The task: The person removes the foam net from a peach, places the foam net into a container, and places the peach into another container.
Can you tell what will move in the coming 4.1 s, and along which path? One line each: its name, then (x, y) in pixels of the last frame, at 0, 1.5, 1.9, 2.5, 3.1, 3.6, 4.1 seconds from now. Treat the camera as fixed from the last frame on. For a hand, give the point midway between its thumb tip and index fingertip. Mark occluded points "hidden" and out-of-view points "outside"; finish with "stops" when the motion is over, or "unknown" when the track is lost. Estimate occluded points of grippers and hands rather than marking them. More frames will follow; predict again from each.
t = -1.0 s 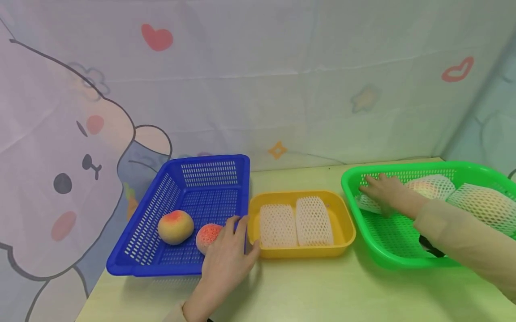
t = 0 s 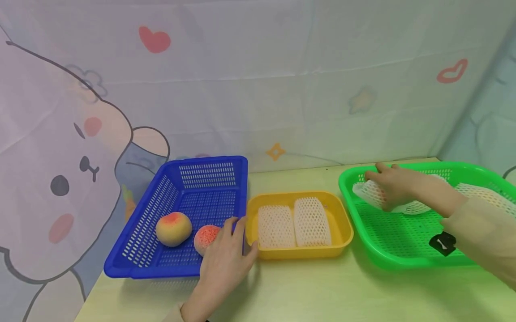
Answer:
yellow-pink peach: (379, 194) (387, 204) (389, 205) (391, 205) (384, 205) (375, 205) (366, 200)
white foam net: (375, 195) (384, 203) (386, 205) (388, 205) (381, 204) (373, 204) (364, 198)
right hand: (366, 193) (370, 202) (371, 201) (374, 201) (367, 200) (359, 200) (351, 195)

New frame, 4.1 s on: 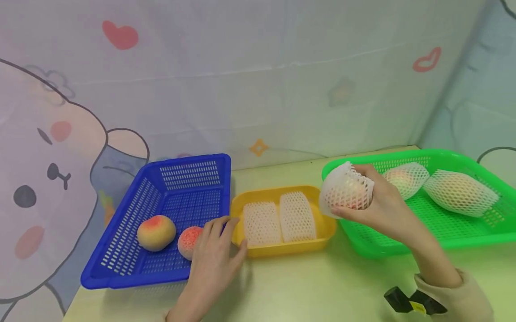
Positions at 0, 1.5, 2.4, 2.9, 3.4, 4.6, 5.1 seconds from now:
yellow-pink peach: (347, 193) (313, 203) (304, 206) (301, 208) (296, 211) (285, 221) (282, 218)
white foam net: (346, 191) (315, 203) (306, 208) (303, 209) (302, 209) (299, 214) (300, 209)
left hand: (242, 225) (282, 223) (280, 215) stops
right hand: (333, 188) (307, 197) (300, 202) (300, 200) (302, 199) (298, 205) (307, 197)

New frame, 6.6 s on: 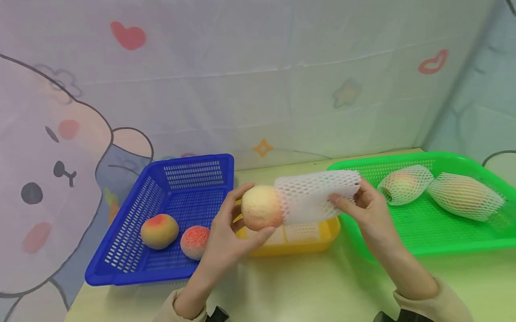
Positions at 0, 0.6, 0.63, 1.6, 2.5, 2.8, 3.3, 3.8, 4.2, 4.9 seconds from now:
yellow-pink peach: (263, 207) (243, 205) (242, 205) (215, 206) (206, 211) (210, 211) (211, 211) (199, 202) (181, 204) (181, 204)
white foam net: (316, 197) (320, 184) (320, 184) (310, 196) (311, 205) (311, 208) (310, 210) stops
left hand: (261, 203) (242, 201) (241, 201) (217, 201) (207, 206) (212, 206) (213, 206) (216, 210) stops
right hand: (325, 186) (330, 188) (329, 189) (320, 207) (306, 205) (298, 215) (294, 218) (295, 231) (292, 233) (296, 227)

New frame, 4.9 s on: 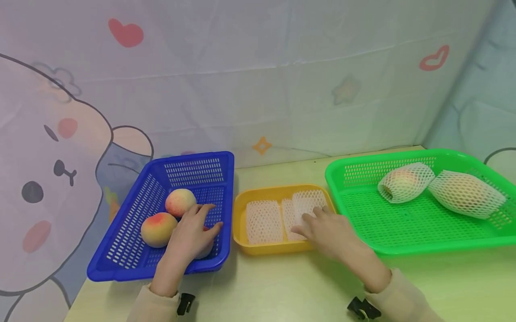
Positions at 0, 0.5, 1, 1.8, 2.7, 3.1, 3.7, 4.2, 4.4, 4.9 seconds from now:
left hand: (219, 211) (218, 211) (219, 208) (231, 207) (237, 211) stops
right hand: (296, 225) (304, 216) (304, 214) (306, 203) (317, 201) (330, 204) (349, 214) (362, 211) (372, 204) (384, 201)

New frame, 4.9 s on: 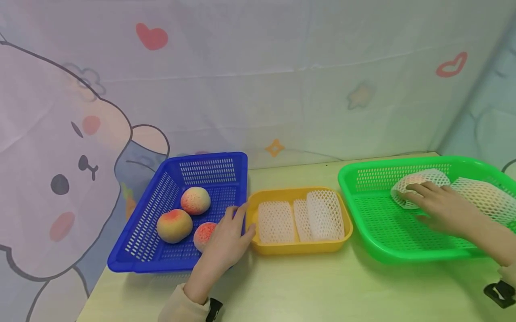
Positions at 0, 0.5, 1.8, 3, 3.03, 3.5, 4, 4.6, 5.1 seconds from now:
right hand: (397, 205) (400, 199) (399, 192) (399, 194) (399, 194) (398, 196) (399, 197) (392, 192) (390, 187)

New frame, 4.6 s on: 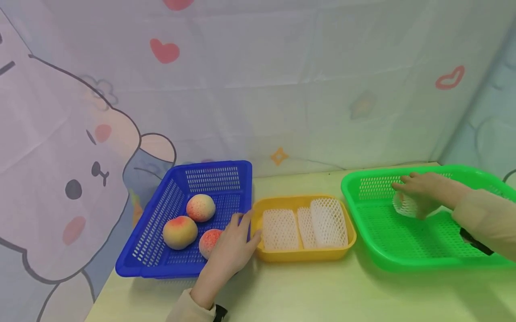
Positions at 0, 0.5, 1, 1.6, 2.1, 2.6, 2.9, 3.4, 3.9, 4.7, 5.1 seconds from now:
peach wrapped in white foam net: (418, 199) (417, 196) (418, 197) (411, 201) (407, 205) (403, 210) (400, 212) (400, 214) (400, 214) (399, 212) (392, 212)
right hand: (395, 200) (393, 195) (396, 194) (387, 194) (382, 199) (382, 204) (380, 206) (381, 208) (382, 206) (384, 202) (378, 201)

